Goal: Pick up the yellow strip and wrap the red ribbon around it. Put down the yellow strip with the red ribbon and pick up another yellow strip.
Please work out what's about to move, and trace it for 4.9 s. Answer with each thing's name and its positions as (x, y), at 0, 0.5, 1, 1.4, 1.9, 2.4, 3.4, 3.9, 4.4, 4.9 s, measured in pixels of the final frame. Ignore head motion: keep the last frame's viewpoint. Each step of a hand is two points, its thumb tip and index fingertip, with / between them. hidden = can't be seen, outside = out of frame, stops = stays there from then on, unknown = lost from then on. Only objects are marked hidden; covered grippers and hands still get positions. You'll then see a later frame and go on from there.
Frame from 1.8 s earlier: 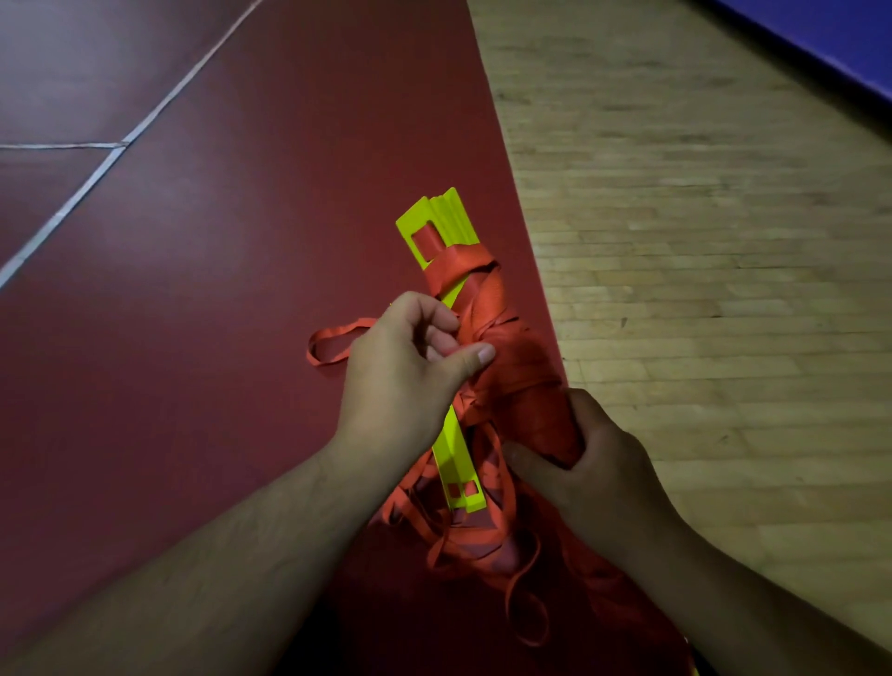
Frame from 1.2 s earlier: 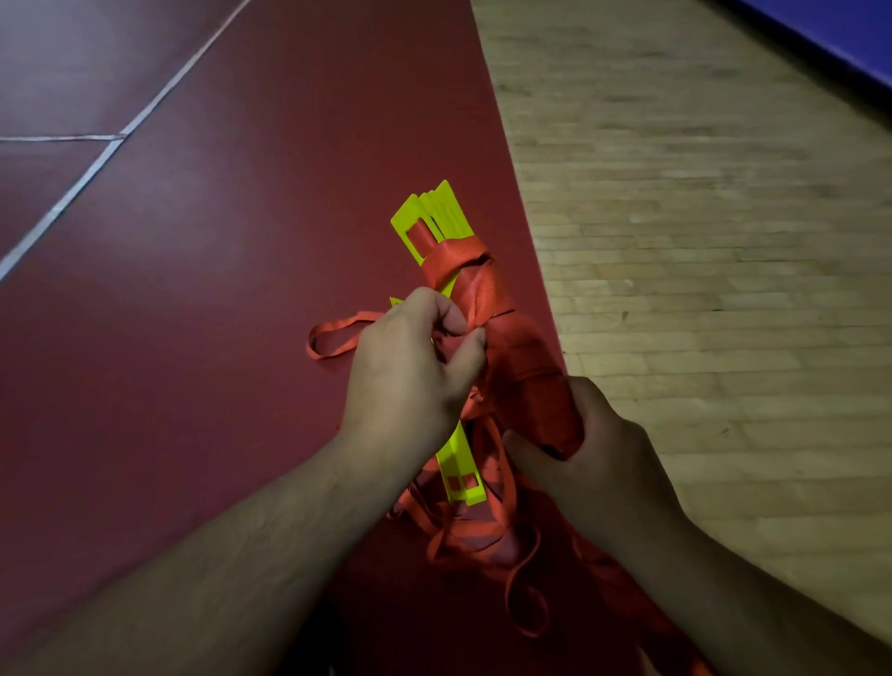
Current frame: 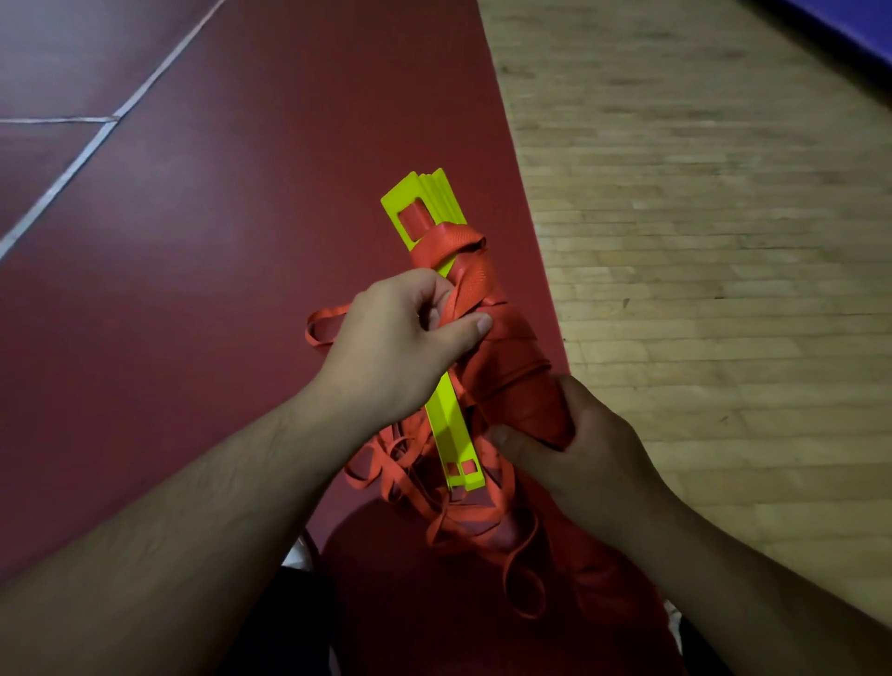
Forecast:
yellow strip bundle fully wrapped in red ribbon: (537, 432) (547, 435) (541, 438) (551, 431) (556, 439) (554, 443) (567, 440) (587, 465) (609, 456) (619, 454)
left hand: (485, 318)/(450, 328) (479, 327)/(469, 316) (476, 326)/(451, 334) (471, 318)/(448, 322) (464, 326)/(449, 323) (482, 329)/(467, 325) (477, 332)/(490, 320) (465, 331)/(462, 309) (467, 397)/(465, 386) (493, 458)/(502, 454)
right hand: (498, 432)/(522, 398) (495, 422)/(520, 401) (498, 432)/(510, 396) (490, 422)/(513, 394) (491, 426)/(515, 397) (497, 421)/(519, 402) (511, 411)/(533, 397) (520, 422)/(543, 415) (576, 426)/(600, 407) (591, 447)/(621, 432)

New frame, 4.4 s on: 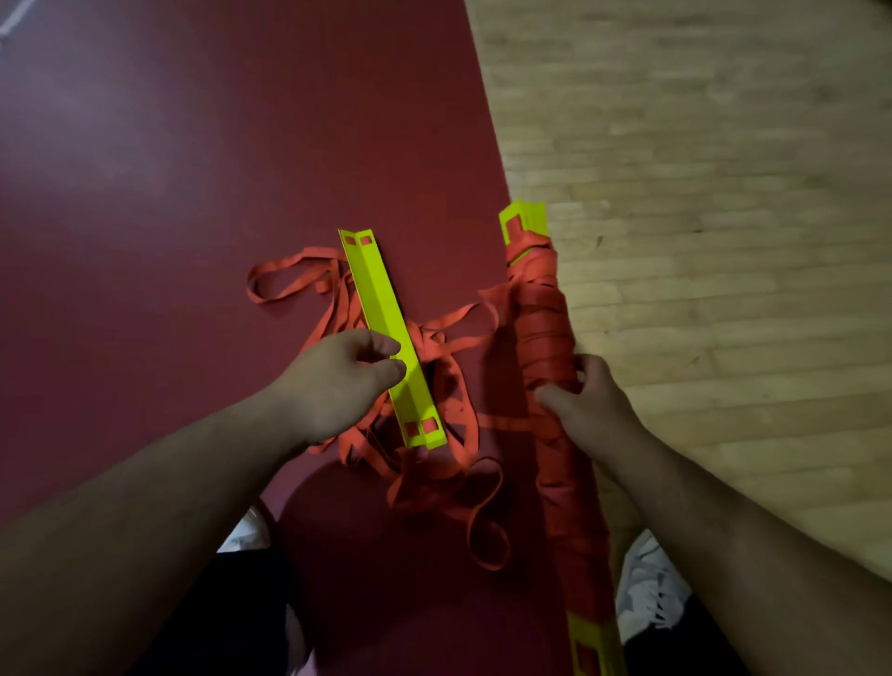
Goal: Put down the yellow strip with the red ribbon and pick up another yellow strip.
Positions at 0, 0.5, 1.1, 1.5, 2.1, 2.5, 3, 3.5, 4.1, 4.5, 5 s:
yellow strip bundle fully wrapped in red ribbon: (555, 425) (580, 409) (577, 401) (573, 388) (565, 379) stops
stack of yellow slotted strips: (389, 332) (389, 332) (389, 332) (395, 323) (391, 326) (386, 338) (377, 342) (371, 348) (304, 117) (357, 153) (419, 169)
left hand: (399, 361)/(400, 347) (447, 419)/(456, 415) (429, 424)/(439, 419) (422, 400)/(413, 411) (399, 407)/(406, 415) (387, 398)/(395, 407) (406, 380)/(408, 416) (391, 372)/(401, 394) (286, 197)/(357, 281) (351, 243)/(347, 347) (429, 349)/(432, 350)
right hand: (531, 385)/(559, 361) (555, 399)/(587, 382) (559, 402)/(589, 384) (558, 394)/(579, 382) (495, 403)/(498, 406) (457, 392)/(440, 418) (444, 397)/(413, 434) (483, 388)/(472, 418) (466, 238)/(366, 275) (446, 230)/(446, 227) (459, 195)/(431, 217)

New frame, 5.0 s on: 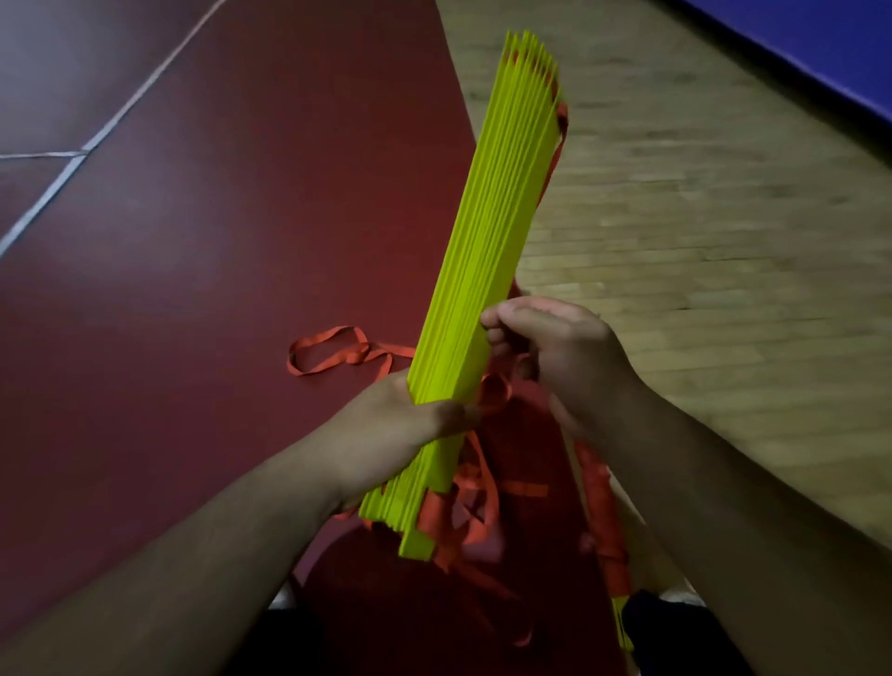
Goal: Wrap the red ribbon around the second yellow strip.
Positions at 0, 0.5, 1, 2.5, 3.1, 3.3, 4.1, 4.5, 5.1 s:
stack of yellow slotted strips: (468, 286) (397, 279) (360, 257) (413, 391) (398, 440) (403, 440) (355, 433) (364, 401) (340, 399)
long loose red ribbon: (471, 460) (447, 474) (441, 453) (388, 472) (458, 474) (467, 469) (441, 439) (451, 442) (429, 448)
left hand: (484, 418)/(489, 418) (424, 357)/(440, 368) (389, 360)/(390, 374) (434, 325)/(437, 305) (450, 395)/(456, 402) (442, 420)/(453, 420) (388, 351)/(386, 374) (384, 333)/(376, 338) (358, 318)/(358, 330)
right hand: (500, 306)/(481, 322) (455, 569)/(431, 518) (512, 404)/(534, 411) (405, 476)/(416, 440) (489, 433)/(475, 344) (474, 440)/(457, 400) (495, 466)/(515, 456) (473, 415)/(480, 432) (495, 401)/(508, 429)

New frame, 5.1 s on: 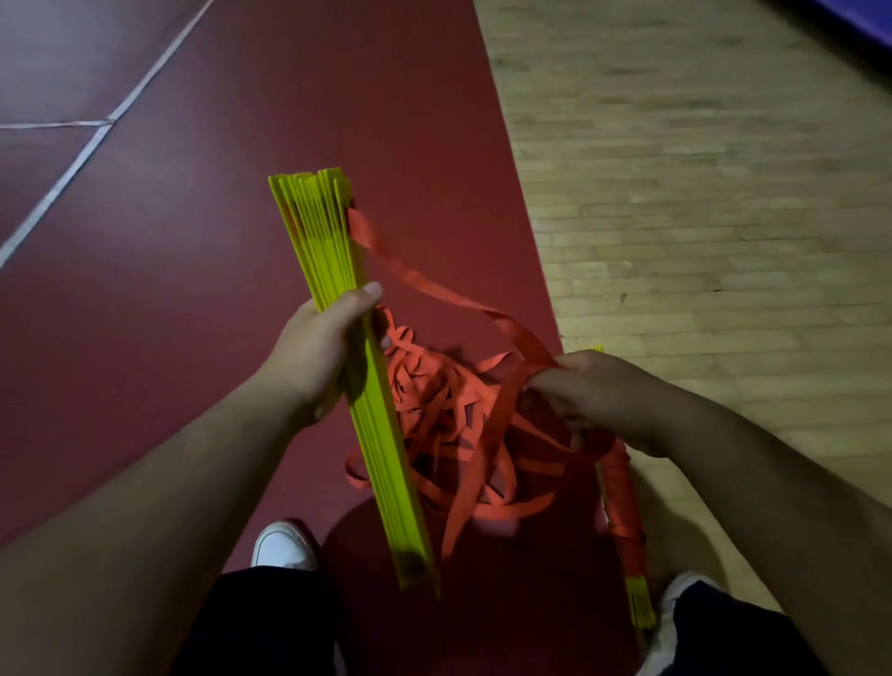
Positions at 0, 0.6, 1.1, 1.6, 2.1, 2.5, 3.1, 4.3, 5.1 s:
stack of yellow slotted strips: (362, 369) (411, 369) (415, 372) (414, 391) (376, 348) (342, 323) (332, 348) (384, 336) (360, 337)
long loose red ribbon: (453, 418) (480, 419) (489, 415) (485, 414) (451, 425) (433, 426) (440, 407) (458, 410) (449, 412)
left hand: (382, 286)/(381, 299) (442, 345)/(428, 310) (445, 342)/(444, 316) (430, 349)/(442, 318) (369, 297)/(360, 300) (320, 269)/(334, 283) (339, 248)/(333, 270) (365, 265)/(381, 273) (371, 260)/(367, 264)
right hand: (520, 375)/(533, 403) (518, 344)/(525, 366) (547, 307)/(547, 313) (554, 298)/(555, 341) (480, 347)/(486, 377) (493, 334)/(490, 359) (505, 340)/(517, 357) (506, 315)/(505, 321) (524, 305)/(551, 338)

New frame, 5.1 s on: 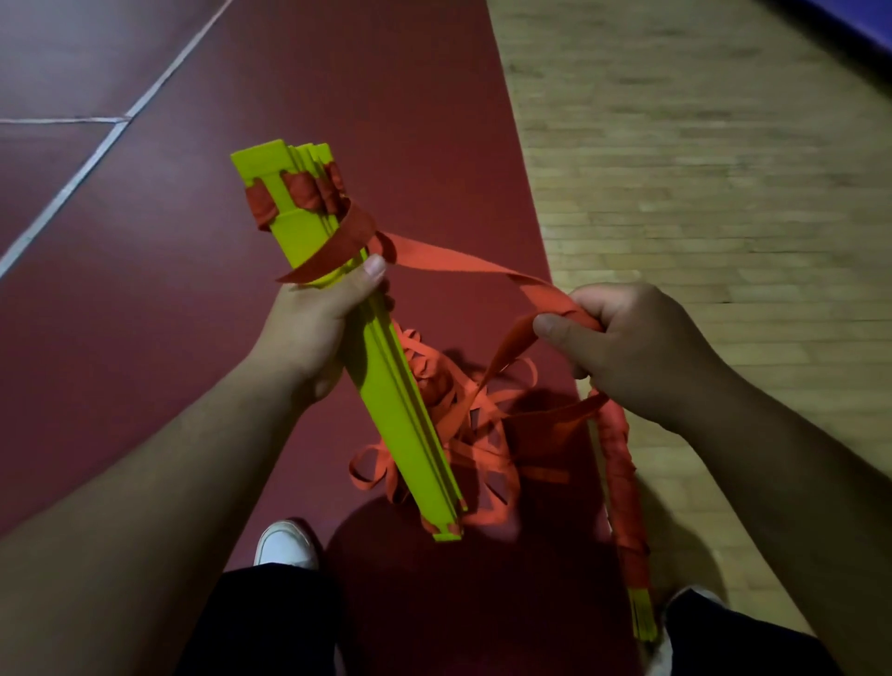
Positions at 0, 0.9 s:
stack of yellow slotted strips: (374, 342) (378, 313)
left hand: (387, 265)/(383, 269) (407, 268)/(407, 257)
right hand: (538, 315)/(564, 348) (535, 341)/(575, 365)

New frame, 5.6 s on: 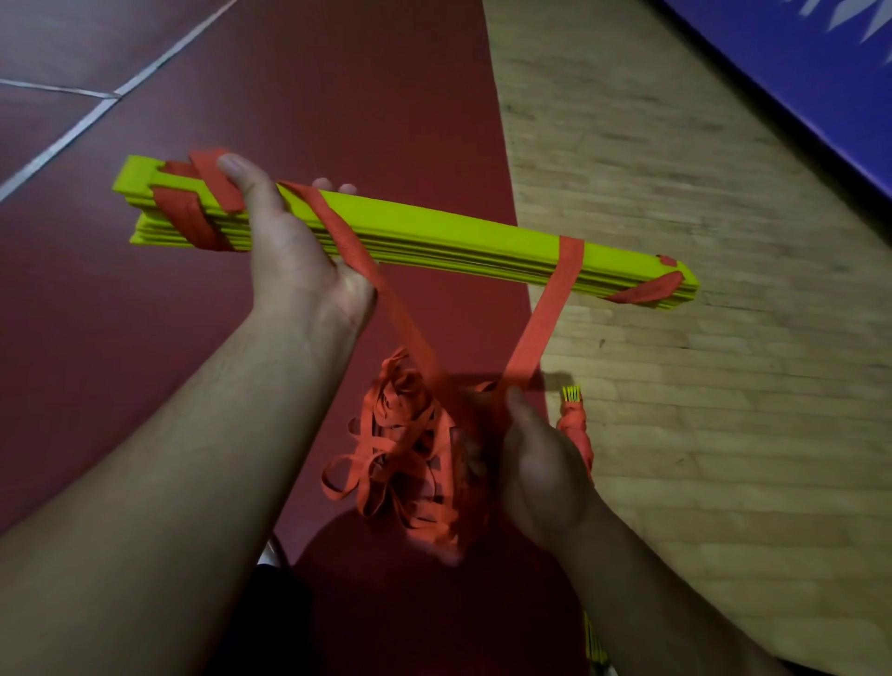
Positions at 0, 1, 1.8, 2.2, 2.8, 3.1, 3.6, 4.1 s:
stack of yellow slotted strips: hidden hidden hidden (423, 412) (397, 392) (387, 328) (371, 311) (382, 280)
long loose red ribbon: (418, 439) (420, 435) (458, 430) (479, 427) (459, 436) (430, 444) (391, 443) (395, 438)
right hand: (492, 390)/(447, 403) (448, 438)/(447, 429) unknown

